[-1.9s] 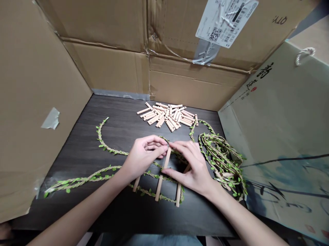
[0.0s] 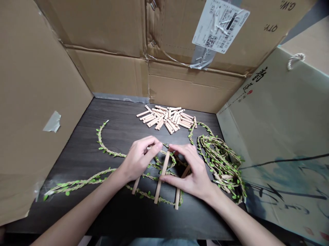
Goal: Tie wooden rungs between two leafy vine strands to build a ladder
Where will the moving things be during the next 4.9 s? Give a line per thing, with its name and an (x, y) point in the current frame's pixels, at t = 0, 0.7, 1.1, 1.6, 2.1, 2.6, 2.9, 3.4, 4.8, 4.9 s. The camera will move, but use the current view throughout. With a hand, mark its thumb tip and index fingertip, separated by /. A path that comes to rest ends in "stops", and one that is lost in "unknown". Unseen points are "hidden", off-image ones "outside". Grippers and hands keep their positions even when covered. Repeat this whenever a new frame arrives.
leafy vine strand: (163, 146) (160, 147) (163, 150) (162, 150) (161, 153) (160, 154) (155, 150) (154, 151) (160, 151) (159, 151)
left hand: (162, 143)/(157, 155) (158, 140)/(154, 155) (164, 146)/(155, 158) (163, 144)/(155, 157) (163, 145)/(156, 158) (164, 145)/(157, 159) (165, 148)/(160, 159) (165, 150)/(161, 158) (159, 148)/(157, 155) (160, 150)/(159, 154)

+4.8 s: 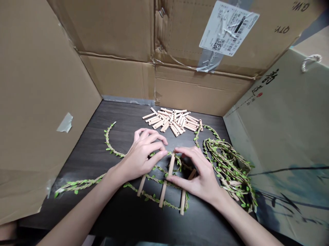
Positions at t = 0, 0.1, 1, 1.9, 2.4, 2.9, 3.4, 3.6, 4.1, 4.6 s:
left hand: (165, 150)/(162, 156) (166, 152)/(165, 156) (166, 153)/(166, 156) (165, 153)/(167, 156) (167, 154)/(168, 156) (166, 154)/(166, 157) (167, 155)/(166, 157) (165, 153)/(164, 156) (167, 155)/(168, 156) (167, 156)/(170, 156)

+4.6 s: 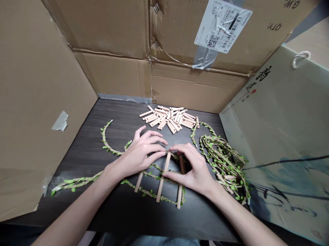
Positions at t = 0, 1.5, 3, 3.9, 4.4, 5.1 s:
wooden rung: (167, 163) (167, 163) (167, 163) (174, 152) (172, 153) (172, 155)
leafy vine strand: (161, 152) (162, 151) (157, 153) (144, 127) (149, 128) (149, 124)
left hand: (164, 153)/(166, 153) (163, 154)/(164, 156) (165, 154)/(166, 156) (135, 121)/(137, 117) (140, 137)/(144, 124) (125, 122)/(132, 113)
right hand: (164, 175)/(169, 151) (164, 175)/(170, 152) (164, 173)/(170, 151) (170, 160)/(177, 143) (168, 162)/(175, 144) (167, 163)/(174, 145)

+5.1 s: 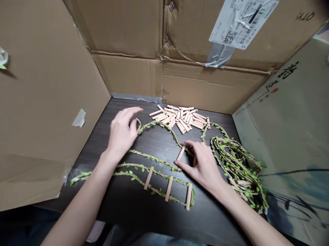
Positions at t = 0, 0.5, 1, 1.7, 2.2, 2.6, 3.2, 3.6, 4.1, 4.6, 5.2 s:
leafy vine strand: (136, 152) (129, 155) (133, 157) (167, 163) (179, 165) (193, 168) (175, 167) stops
left hand: (135, 120)/(143, 111) (123, 127)/(123, 130) (128, 132)/(129, 129) (186, 159)/(182, 160) (176, 147)/(175, 147) (178, 160)/(182, 158) (175, 158)/(183, 156) (179, 157)/(179, 153) (180, 159)/(179, 155) (180, 160)/(180, 157) (180, 158)/(181, 160)
right hand: (176, 162)/(183, 145) (176, 160)/(183, 144) (192, 150)/(190, 151) (183, 158)/(180, 153) (220, 137)/(216, 141) (238, 135)/(237, 140) (182, 158)/(180, 159) (182, 158)/(179, 159) (182, 158)/(178, 160) (182, 157)/(181, 164) (182, 158)/(179, 163)

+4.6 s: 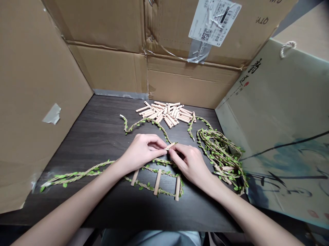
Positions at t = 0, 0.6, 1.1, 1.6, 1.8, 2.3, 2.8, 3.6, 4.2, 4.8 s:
right hand: (170, 150)/(169, 157) (170, 151)/(167, 157) (170, 150)/(167, 156) (170, 151)/(169, 154) (169, 151)/(169, 153) (171, 151)/(170, 153) (171, 151)/(170, 150) (172, 151)/(170, 151) (172, 151)/(170, 152) (171, 153)/(168, 149)

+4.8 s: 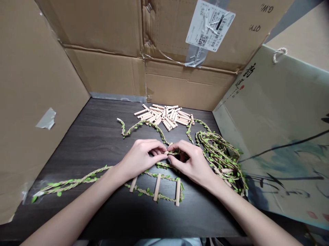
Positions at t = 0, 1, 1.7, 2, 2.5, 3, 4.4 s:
wooden rung: (168, 149) (167, 154) (168, 155) (168, 155) (169, 154) (167, 153) (169, 157)
leafy vine strand: (164, 164) (170, 158) (167, 166) (164, 165) stops
left hand: (168, 156)/(167, 155) (164, 160)/(165, 153) (164, 159)/(165, 154) (163, 157)/(163, 152) (168, 153)/(166, 154) (168, 155)/(163, 156) (162, 156)/(161, 152)

